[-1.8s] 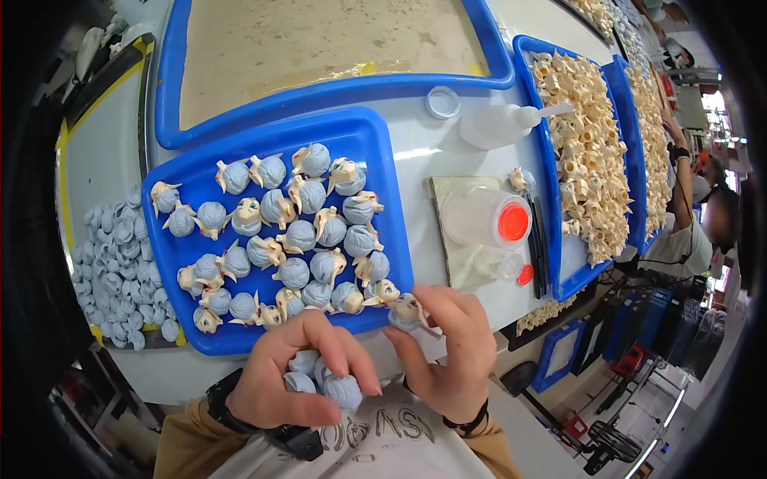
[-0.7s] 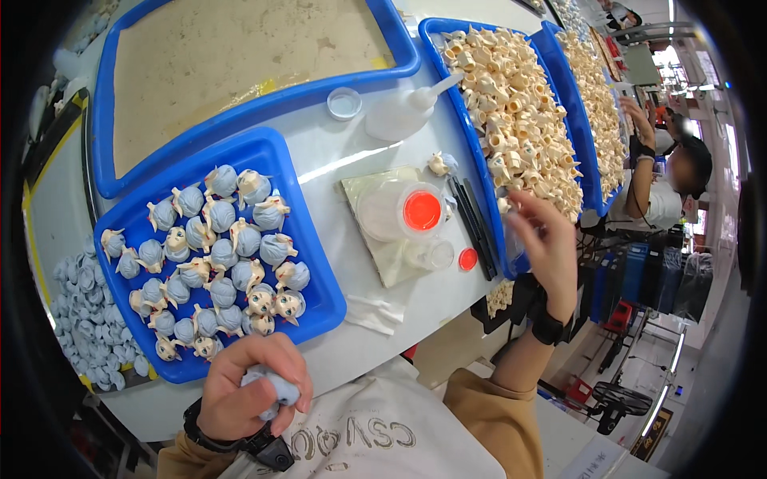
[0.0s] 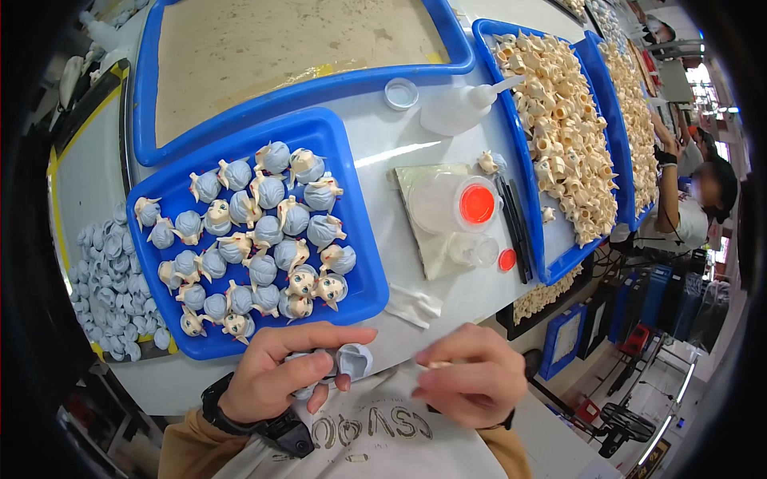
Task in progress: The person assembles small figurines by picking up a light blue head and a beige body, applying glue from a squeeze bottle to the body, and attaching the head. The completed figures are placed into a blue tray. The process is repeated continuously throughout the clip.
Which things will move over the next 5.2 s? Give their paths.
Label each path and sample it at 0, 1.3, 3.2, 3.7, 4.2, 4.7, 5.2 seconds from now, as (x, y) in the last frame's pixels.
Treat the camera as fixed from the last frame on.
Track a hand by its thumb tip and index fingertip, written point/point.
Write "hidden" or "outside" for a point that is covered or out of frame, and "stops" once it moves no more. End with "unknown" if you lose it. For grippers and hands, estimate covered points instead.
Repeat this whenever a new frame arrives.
bunch of light blue hair pieces: (333, 366) (317, 374) (329, 379) (340, 384) (334, 378) (342, 385) (342, 389)
beige figurine head: (439, 365) (499, 258) (368, 382) (394, 246) stops
beige figurine head: hidden hidden hidden hidden (570, 231) (573, 271) (392, 371)
left hand: (327, 354)/(363, 339) (304, 391)/(339, 360) (355, 374)/(370, 376) (347, 386)/(370, 375) (348, 407)/(361, 363) (363, 411)/(376, 373) (373, 424)/(382, 382)
right hand: (413, 397)/(422, 374) (499, 278)/(513, 246) (351, 401)/(370, 356) (427, 316)/(436, 278) (563, 232)/(571, 217) (577, 279)/(580, 270) (388, 387)/(403, 355)

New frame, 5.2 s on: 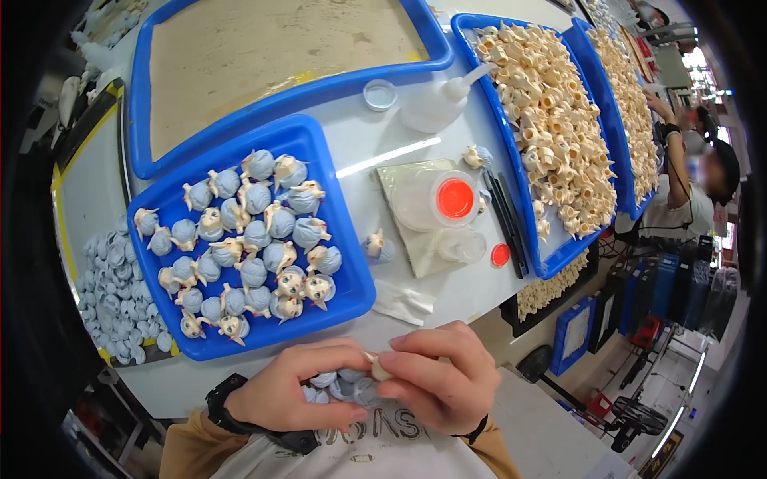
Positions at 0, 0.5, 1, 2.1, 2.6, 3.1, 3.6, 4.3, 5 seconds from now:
bunch of light blue hair pieces: (336, 386) (332, 395) (328, 380) (310, 361) (315, 356) (308, 362) (312, 366) (262, 349) (305, 369)
beige figurine head: (381, 368) (400, 366) (511, 330) (490, 259) (457, 363) (358, 379) (362, 377) (356, 336) (351, 289)
left hand: (366, 421)/(375, 379) (357, 430)/(384, 375) (349, 415)/(368, 360) (323, 390)/(327, 339) (333, 385)/(334, 338) (339, 393)/(337, 352) (346, 383)/(337, 342) (252, 343)/(264, 307) (324, 397)/(345, 351)
right hand: (379, 383)/(389, 351) (372, 392)/(385, 365) (478, 337)/(514, 309) (486, 275)/(501, 243) (437, 357)/(462, 335) (352, 400)/(352, 355) (356, 390)/(350, 339) (356, 329)/(342, 286) (555, 241)/(564, 233)

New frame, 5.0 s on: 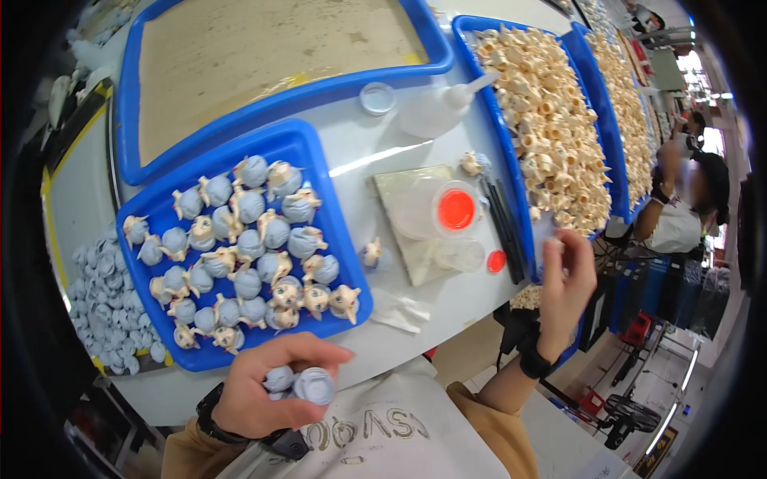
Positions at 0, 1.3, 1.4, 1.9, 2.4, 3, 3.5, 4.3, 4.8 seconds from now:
bunch of light blue hair pieces: (300, 384) (319, 400) (320, 401) (304, 365) (308, 378) (307, 378) (308, 379) (310, 376) (297, 374)
beige figurine head: (558, 243) (388, 379) (389, 380) (374, 354) (371, 352) (373, 342) (373, 341) (375, 338) (510, 314)
left hand: (321, 413)/(338, 364) (346, 429)/(369, 375) (344, 428)/(367, 376) (316, 369)/(323, 311) (325, 387)/(318, 306) (325, 387)/(320, 307) (325, 387)/(320, 307) (325, 385)/(320, 305) (293, 380)/(315, 341)
right hand: (548, 245)/(556, 236) (386, 389)/(391, 369) (383, 393)/(386, 372) (369, 364)/(370, 310) (368, 363)/(364, 306) (373, 353)/(364, 307) (375, 354)/(361, 311) (374, 350)/(363, 308) (484, 337)/(511, 305)

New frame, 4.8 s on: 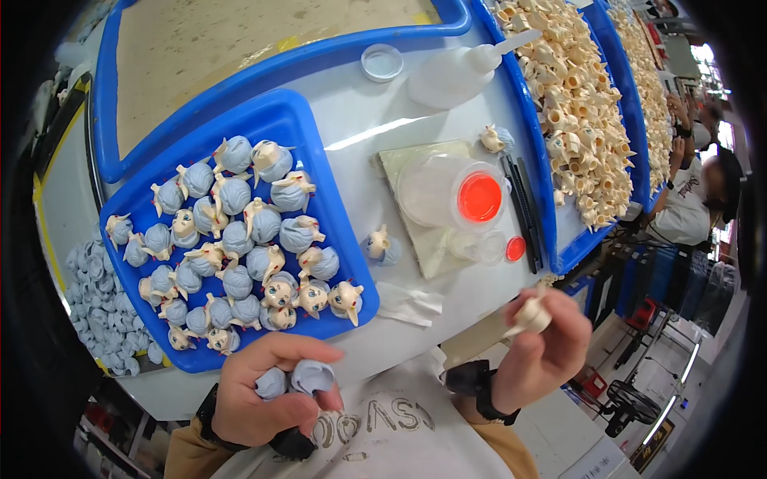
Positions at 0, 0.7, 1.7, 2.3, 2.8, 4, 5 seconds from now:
bunch of light blue hair pieces: (296, 380) (297, 376) (307, 383) (295, 382) (297, 396) (240, 370) (246, 382)
beige figurine head: (532, 315) (503, 254) (505, 255) (352, 396) (358, 413) (331, 314) (300, 303)
left hand: (292, 389)/(315, 341) (291, 384)/(328, 345) (322, 407)/(339, 356) (341, 414)/(346, 367) (351, 415)/(357, 397) (225, 376)/(233, 314) (209, 371)/(256, 351)
right hand: (502, 340)/(533, 304) (491, 271)/(518, 242) (491, 274)/(523, 247) (357, 408)/(366, 381) (353, 415)/(366, 377) (352, 331)/(345, 312) (338, 354)/(325, 320)

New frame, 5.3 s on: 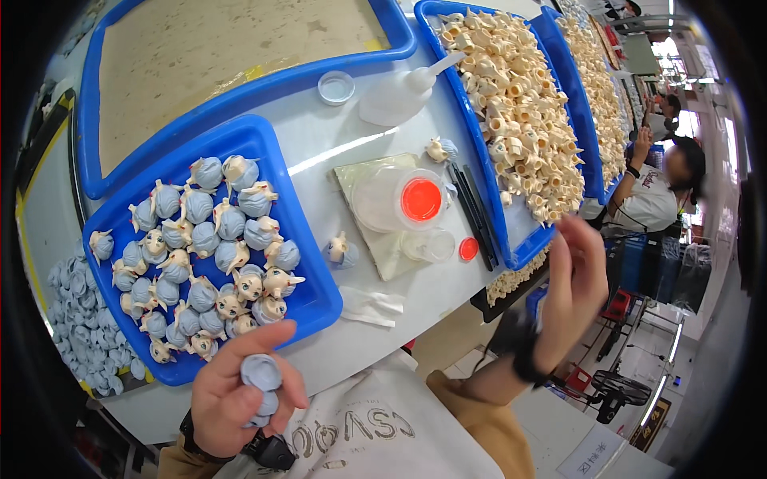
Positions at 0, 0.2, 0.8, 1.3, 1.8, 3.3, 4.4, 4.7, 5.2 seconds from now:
bunch of light blue hair pieces: (260, 386) (266, 381) (282, 397) (266, 391) (259, 385) (272, 384) (238, 379) (240, 387) (230, 374)
beige figurine head: (506, 198) (503, 198) (498, 290) (449, 254) (441, 252) (323, 391) (313, 327) (298, 305) (298, 305)
left hand: (250, 388)/(281, 324) (270, 402)/(290, 340) (292, 410)/(307, 373) (240, 383)/(289, 362) (231, 377)/(282, 356) (305, 395)/(306, 373) (235, 371)/(247, 341) (212, 365)/(239, 331) (183, 346)/(234, 338)
right hand: (557, 240)/(563, 223) (507, 213)/(502, 182) (484, 307)/(512, 270) (456, 273)/(464, 240) (454, 272)/(453, 238) (330, 401)/(328, 382) (313, 346)/(313, 295) (382, 331)/(373, 296) (530, 171)/(549, 151)

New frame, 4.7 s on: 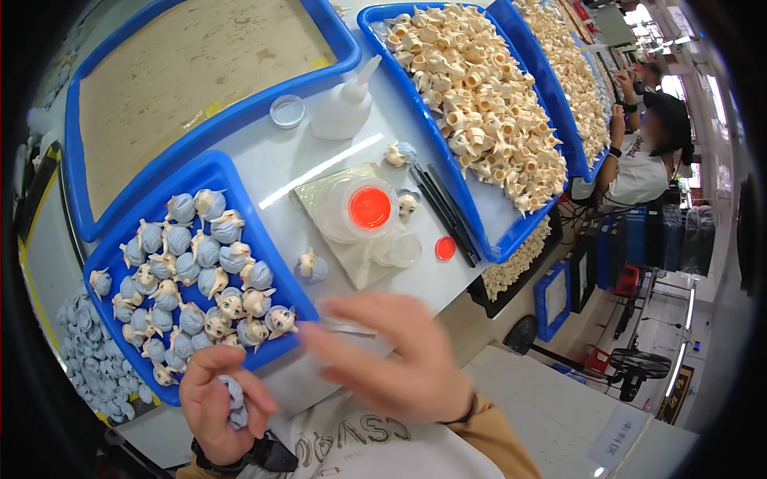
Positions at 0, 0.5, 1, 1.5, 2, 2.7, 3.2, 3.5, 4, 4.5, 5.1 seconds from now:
bunch of light blue hair pieces: (235, 401) (226, 389) (236, 392) (261, 398) (298, 406) (296, 410) (294, 413) (273, 393) (262, 390) (249, 389) (248, 402)
beige figurine head: hidden hidden hidden (524, 202) (337, 408) (321, 394) (401, 385) (443, 257) (422, 246) (431, 257) (298, 386)
left hand: (206, 382)/(232, 349) (180, 365)/(227, 356) (204, 369)/(250, 355) (244, 397)/(267, 361) (290, 406)/(316, 375) (304, 415)/(327, 398) (300, 423)/(318, 387) (252, 397)/(284, 362) (235, 394)/(271, 353) (216, 392)/(265, 357) (286, 407)/(282, 368)
right hand: (366, 340)/(350, 307) (509, 163)/(527, 139) (500, 196)/(500, 170) (516, 194)/(518, 169) (324, 427)/(329, 391) (324, 414)/(318, 397) (389, 393)/(403, 374) (435, 275)/(454, 247) (433, 274)/(421, 241) (436, 273)/(442, 251) (311, 405)/(303, 384)

